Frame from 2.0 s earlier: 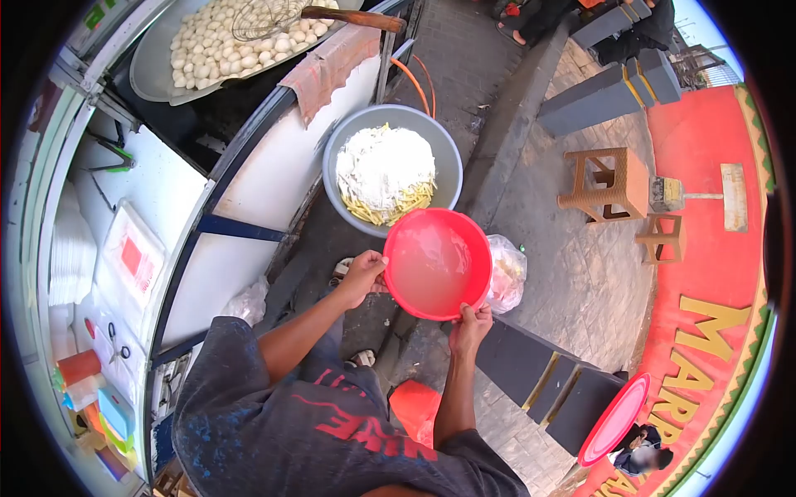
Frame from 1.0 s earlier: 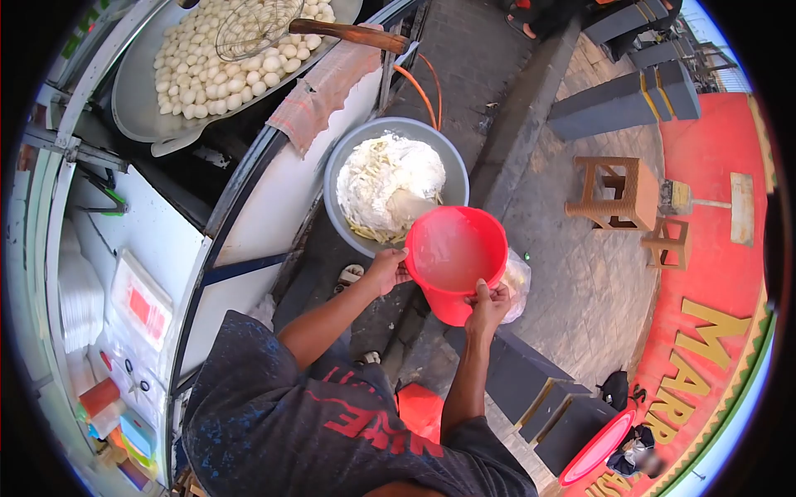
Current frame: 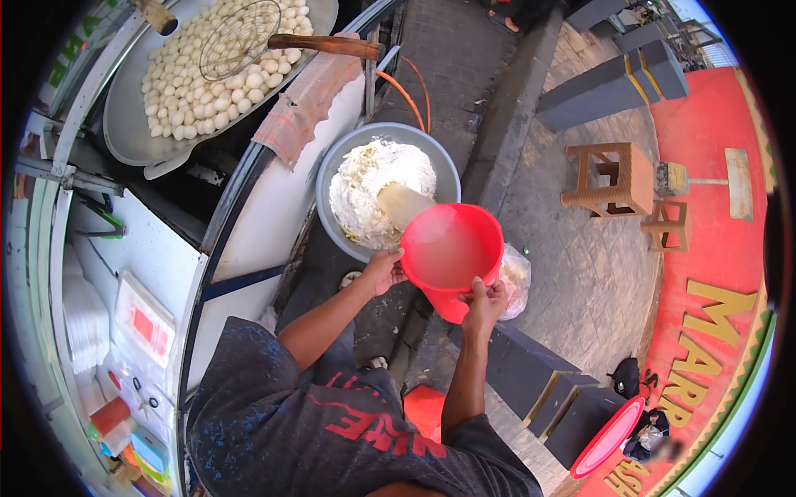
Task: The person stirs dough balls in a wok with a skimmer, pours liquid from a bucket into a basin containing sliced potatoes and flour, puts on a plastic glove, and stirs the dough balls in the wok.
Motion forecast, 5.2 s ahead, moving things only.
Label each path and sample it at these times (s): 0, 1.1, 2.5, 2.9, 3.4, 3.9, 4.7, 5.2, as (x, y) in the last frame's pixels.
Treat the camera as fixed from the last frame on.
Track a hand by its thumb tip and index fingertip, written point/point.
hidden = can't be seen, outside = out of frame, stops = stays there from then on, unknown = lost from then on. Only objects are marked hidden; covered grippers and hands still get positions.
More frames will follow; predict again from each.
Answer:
red plastic bucket: (451, 256) (444, 400) (440, 264) (449, 275) (448, 314) (436, 270) (446, 384) (457, 394)
left hand: (403, 249)/(407, 256) (411, 392)/(408, 390) (393, 236)/(397, 243) (402, 247)/(400, 254) (400, 284)/(400, 294) (388, 242)/(390, 248) (411, 384)/(410, 383) (437, 393)/(437, 394)
right hand: (480, 278)/(486, 284) (466, 420)/(470, 421) (465, 277)/(469, 282) (474, 308)/(479, 311) (480, 339)/(484, 341) (466, 289)/(471, 294) (465, 406)/(470, 406) (464, 408)/(467, 409)

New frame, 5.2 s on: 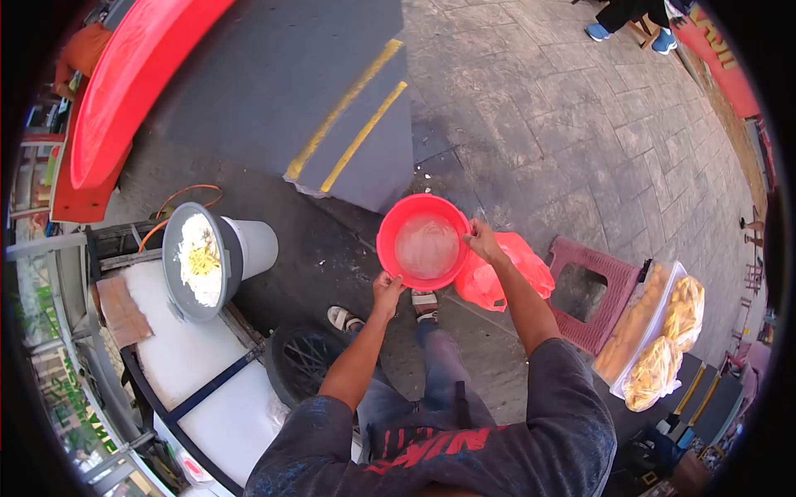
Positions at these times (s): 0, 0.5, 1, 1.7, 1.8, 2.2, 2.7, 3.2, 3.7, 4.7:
red bucket lid: (134, 68) (134, 68) (136, 8) (496, 194) (448, 209) (407, 230) (329, 262) (139, 295) stops
gray basin of potatoes and flour: (199, 261) (199, 261) (199, 261) (199, 261) (199, 261) (199, 261) (199, 261) (200, 264) (200, 266) (182, 270)
left hand: (398, 276)/(396, 277) (384, 254)/(384, 255) (53, 158)/(81, 133) (351, 343)/(348, 334) (345, 361)/(344, 356) (331, 389)/(331, 388) (290, 371)/(294, 368) (230, 303)/(231, 289) (230, 299)/(231, 285) (227, 324)/(235, 313)
right hand: (462, 235)/(466, 231) (482, 193)/(492, 182) unknown

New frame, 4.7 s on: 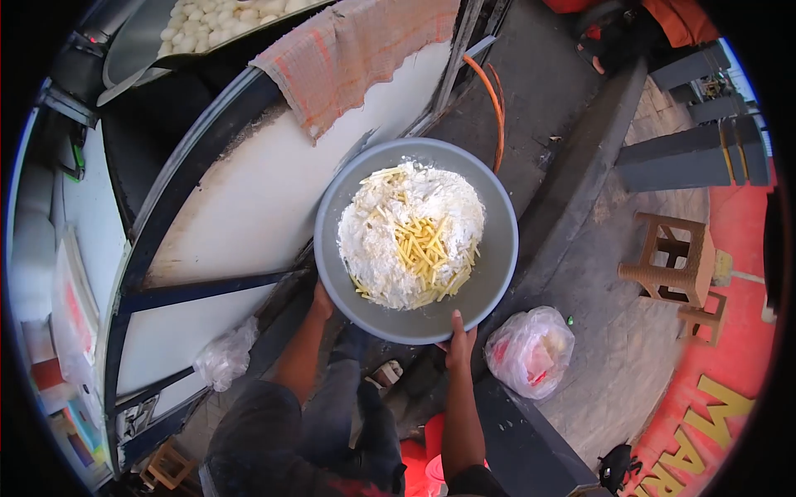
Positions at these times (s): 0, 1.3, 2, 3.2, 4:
gray basin of potatoes and flour: (415, 240) (406, 260) stops
left hand: (321, 269)/(337, 267) (236, 481)/(237, 477) (204, 479)/(206, 475) (209, 481)/(211, 480) (151, 445)/(155, 442)
right hand: (457, 318)/(464, 315) (97, 430)/(72, 409) unknown

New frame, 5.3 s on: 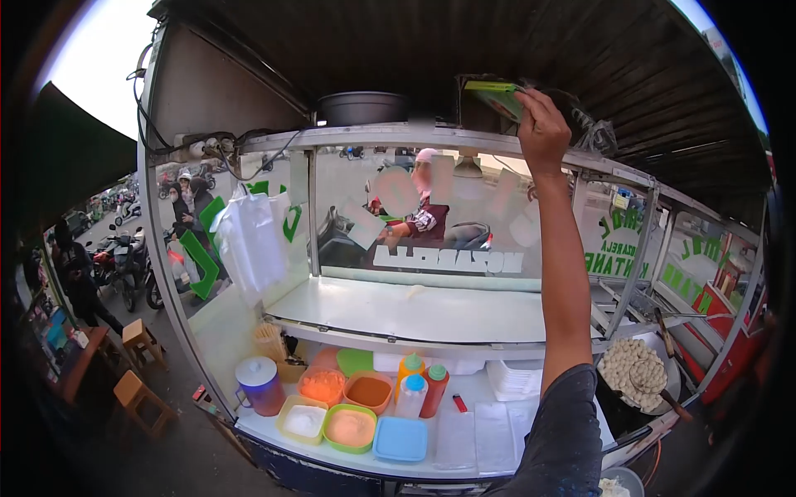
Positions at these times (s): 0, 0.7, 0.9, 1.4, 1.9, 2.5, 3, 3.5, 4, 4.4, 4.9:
green glove packet: (500, 98) (472, 480) (499, 491) outside (591, 475) (530, 428) (512, 434) stops
left hand: outside (448, 464)/(485, 449) (465, 479)/(505, 468) outside (580, 468)/(594, 457) (512, 424)/(525, 410) (622, 467)/(615, 457) (611, 481)/(609, 481) (639, 477)/(634, 483) (670, 470)/(666, 474) (710, 441)/(708, 438)
right hand: (528, 104)/(521, 93) (563, 492)/(570, 480) (627, 464)/(631, 453) outside (629, 483)/(633, 480) (638, 443)/(637, 438) (621, 460)/(621, 448) (624, 483)/(625, 472) (643, 489)/(644, 494) (671, 461)/(667, 456) (674, 451)/(671, 443)

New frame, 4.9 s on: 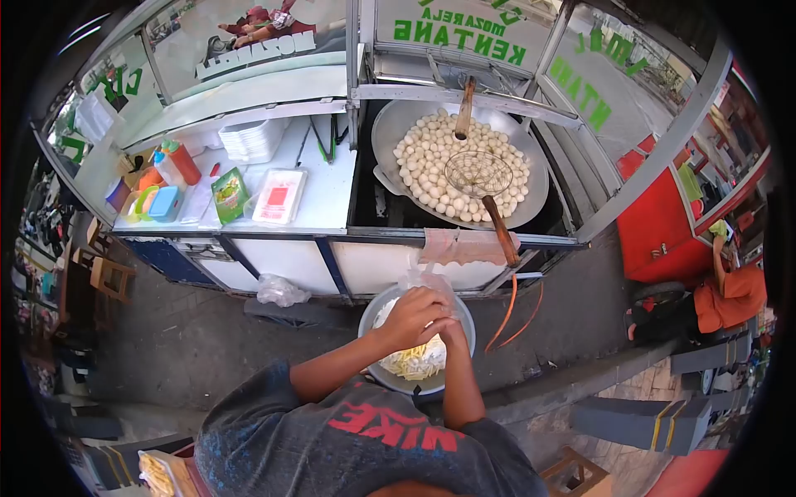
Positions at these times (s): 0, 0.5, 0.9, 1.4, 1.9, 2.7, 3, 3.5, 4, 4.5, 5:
wire skimmer with wooden handle: (488, 198) (488, 198) (488, 198) (488, 197) (516, 170) (453, 168) (456, 160) (522, 169) (488, 174) (461, 166) (525, 166)
left hand: (452, 326)/(445, 313) (443, 321)/(446, 314) (460, 331)/(467, 326) (467, 330)/(468, 326) (425, 342)/(424, 339) (452, 447)/(451, 447) (418, 424)/(416, 422) (413, 389)/(414, 397) (433, 441)/(435, 442) (416, 414)/(415, 415) (420, 401)/(420, 402)
right hand: (422, 294)/(425, 275) (485, 293)/(466, 266) (496, 258)/(475, 240) (513, 247)/(511, 250) (554, 209)/(550, 197) (465, 192)/(465, 193) (487, 196)/(484, 189) (568, 215)/(557, 194) (503, 200)/(503, 199) (500, 210)/(496, 203) (571, 212)/(562, 192)

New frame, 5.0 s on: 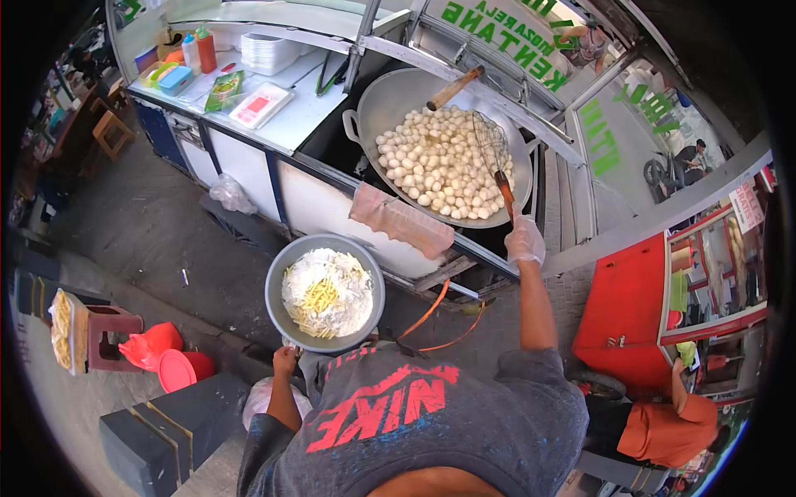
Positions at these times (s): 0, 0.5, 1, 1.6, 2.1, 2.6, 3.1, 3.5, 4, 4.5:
wire skimmer with wooden handle: (500, 174) (469, 166) (435, 145) (523, 172) (450, 149) (440, 158) (525, 177) (450, 156) (445, 158) (537, 185)
left hand: (291, 349)/(293, 351) (295, 398)/(299, 399) (289, 362)/(289, 363) (295, 356)/(296, 358) (299, 399)/(301, 400) (285, 356)/(284, 355) (298, 371)/(299, 375) (303, 390)/(304, 393) (290, 354)/(290, 354) (297, 355)/(297, 356)
right hand: (518, 232)/(517, 207) (465, 193)/(469, 187) (438, 194)/(438, 182) (539, 221)/(539, 198) (435, 174)/(438, 169) (455, 220)/(460, 193) (538, 221)/(539, 208) (434, 180)/(436, 184) (450, 216)/(455, 191) (547, 233)/(549, 214)

